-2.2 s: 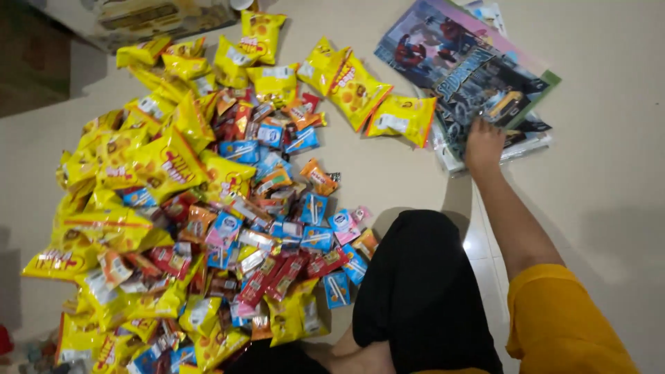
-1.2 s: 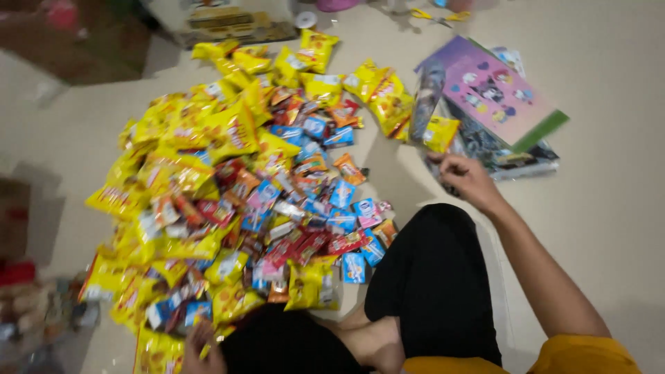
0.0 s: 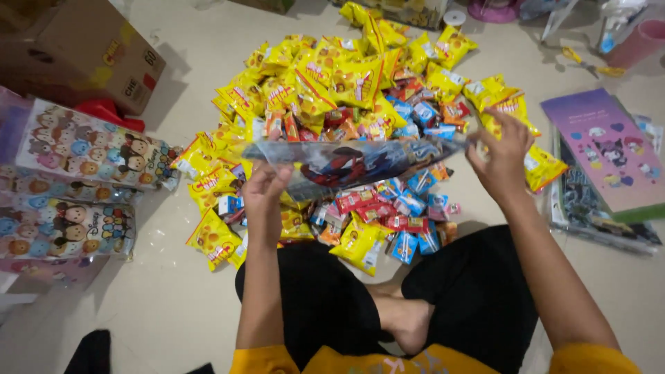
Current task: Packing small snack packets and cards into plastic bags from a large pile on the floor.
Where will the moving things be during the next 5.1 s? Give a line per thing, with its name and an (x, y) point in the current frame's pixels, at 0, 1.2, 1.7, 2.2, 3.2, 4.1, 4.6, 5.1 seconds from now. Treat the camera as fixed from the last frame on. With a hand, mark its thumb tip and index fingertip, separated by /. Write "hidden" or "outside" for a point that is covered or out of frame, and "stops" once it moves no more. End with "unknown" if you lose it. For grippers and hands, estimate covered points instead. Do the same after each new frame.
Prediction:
Spider-Man plastic bag: (353, 166) (374, 193) (406, 199) (412, 196) (413, 204) (414, 199) (416, 197) (414, 186)
left hand: (288, 169)/(290, 169) (339, 235)/(340, 246) (366, 239)/(372, 231) (378, 247)/(374, 234) (381, 248)/(371, 244) (391, 232)/(388, 231) (378, 234)/(390, 221) (385, 228)/(392, 212)
right hand: (468, 143)/(470, 140) (406, 211)/(392, 199) (426, 245)/(417, 231) (436, 228)/(440, 226) (432, 237)/(433, 220) (427, 239)/(428, 219) (428, 239)/(435, 203) (452, 228)/(442, 217)

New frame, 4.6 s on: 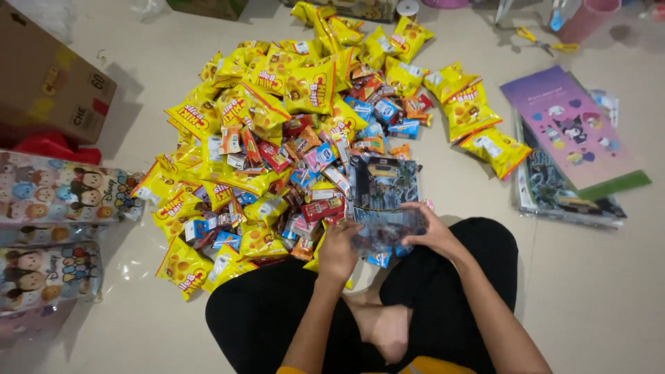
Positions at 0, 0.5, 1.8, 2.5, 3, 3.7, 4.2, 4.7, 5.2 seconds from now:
Spider-Man plastic bag: (384, 203) (380, 191) (406, 189) stops
pink and blue milk carton: (320, 157) (320, 157) (395, 202) (397, 229) stops
orange snack packet: hidden hidden hidden hidden hidden (401, 210) (387, 211) stops
left hand: (351, 244)/(361, 230) (356, 238)/(361, 221) (398, 212)/(395, 193) (375, 211)/(378, 203) (341, 191)/(341, 188) (388, 209)/(388, 216) (380, 213)/(375, 208) (295, 206)/(287, 184) (366, 197)/(365, 193)
right hand: (400, 244)/(404, 206) (424, 229)/(413, 219) (416, 231)/(406, 221) (423, 227)/(407, 204) (419, 230)/(407, 205) (422, 225)/(412, 203) (422, 224)/(409, 206) (422, 220)/(406, 211) (423, 221)/(412, 205)

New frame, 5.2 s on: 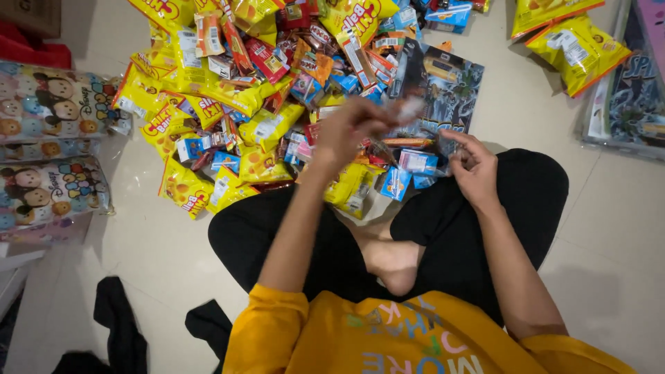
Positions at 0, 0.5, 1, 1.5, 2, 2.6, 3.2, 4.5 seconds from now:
brown snack packet: (400, 111) (410, 139) (411, 141) hidden hidden hidden hidden hidden
red wafer packet: (324, 129) (324, 129) (341, 118) (418, 144) (413, 144) (413, 144) (413, 144) hidden
left hand: (383, 125)/(382, 120) (390, 131)/(394, 136) (335, 128)/(332, 119) (402, 136)/(404, 135) (381, 117)/(386, 110) (353, 93)/(350, 70) (358, 90)/(353, 80) (245, 94)/(241, 115)

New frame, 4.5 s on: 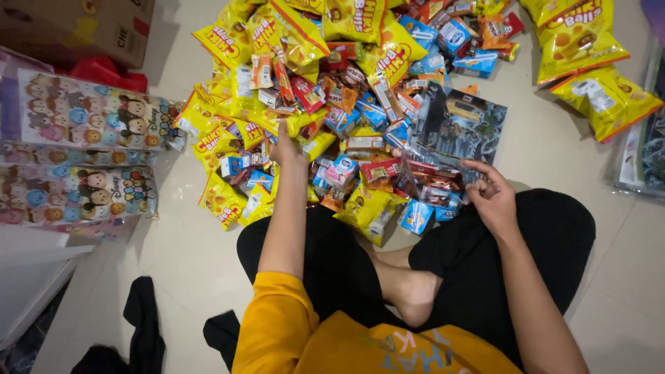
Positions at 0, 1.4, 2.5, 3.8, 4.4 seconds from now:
Spider-Man plastic bag: (454, 140) (465, 139) (463, 143) (427, 168) (360, 160)
yellow Chiki Balls bag: (281, 122) (434, 163) (445, 185) (426, 156) (361, 183)
left hand: (285, 123)/(279, 141) (416, 160)/(423, 147) (430, 173)/(440, 159) (363, 137)/(371, 113) (315, 172)/(312, 104)
right hand: (468, 187)/(465, 162) (473, 188)/(479, 177) (477, 190)/(484, 174) (518, 153)/(523, 123) (473, 104)/(480, 56)

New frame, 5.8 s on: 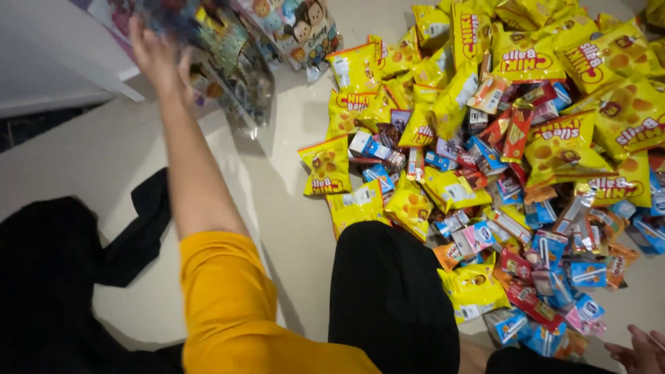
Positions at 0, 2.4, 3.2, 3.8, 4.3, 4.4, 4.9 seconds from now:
Spider-Man plastic bag: (218, 57) hidden (240, 64) stops
pink and purple cartoon plastic bag: hidden outside (553, 355) (637, 355) (600, 301) (610, 307) (604, 308)
left hand: (148, 31)/(132, 20) (448, 265)/(457, 252) (475, 250)/(486, 245) outside/(543, 364) (528, 296)/(536, 279) (538, 309)/(549, 274) (543, 302)/(548, 302)
right hand: (636, 333)/(645, 329) outside outside (662, 335)/outside (570, 334)/(583, 333) (568, 334)/(587, 341) (551, 339)/(567, 331)

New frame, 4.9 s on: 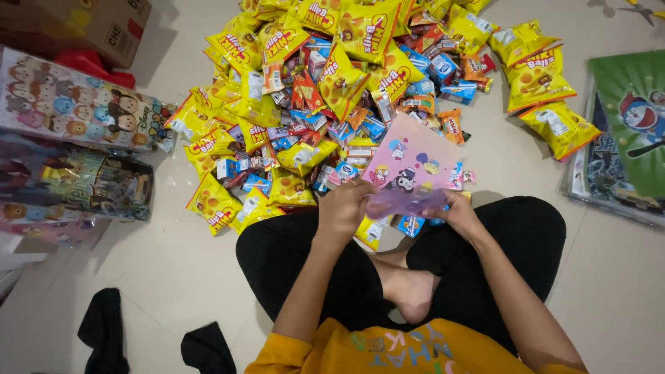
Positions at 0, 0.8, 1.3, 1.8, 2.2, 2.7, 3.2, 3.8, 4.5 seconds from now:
pink and purple cartoon plastic bag: (410, 171) (417, 173) (410, 174) (408, 182) (407, 184) (407, 184) (415, 179) (429, 158) (427, 158)
pink and blue milk carton: (345, 172) (345, 172) (347, 168) (361, 186) (352, 185) (379, 165) (422, 205) (423, 201) (422, 198)
left hand: (369, 196)/(376, 194) (377, 206)/(391, 187) (353, 170)/(340, 161) (372, 200)/(352, 182) (352, 190)/(344, 175) (383, 179)/(368, 155) (416, 221)/(414, 195) (405, 184)/(411, 182) (365, 171)/(367, 156)
right hand: (420, 216)/(427, 203) (440, 195)/(427, 190) (433, 200)/(427, 194) (440, 212)/(420, 200) (424, 206)/(422, 200) (429, 213)/(426, 200) (432, 224)/(424, 192) (444, 201)/(426, 175) (450, 204)/(433, 178)

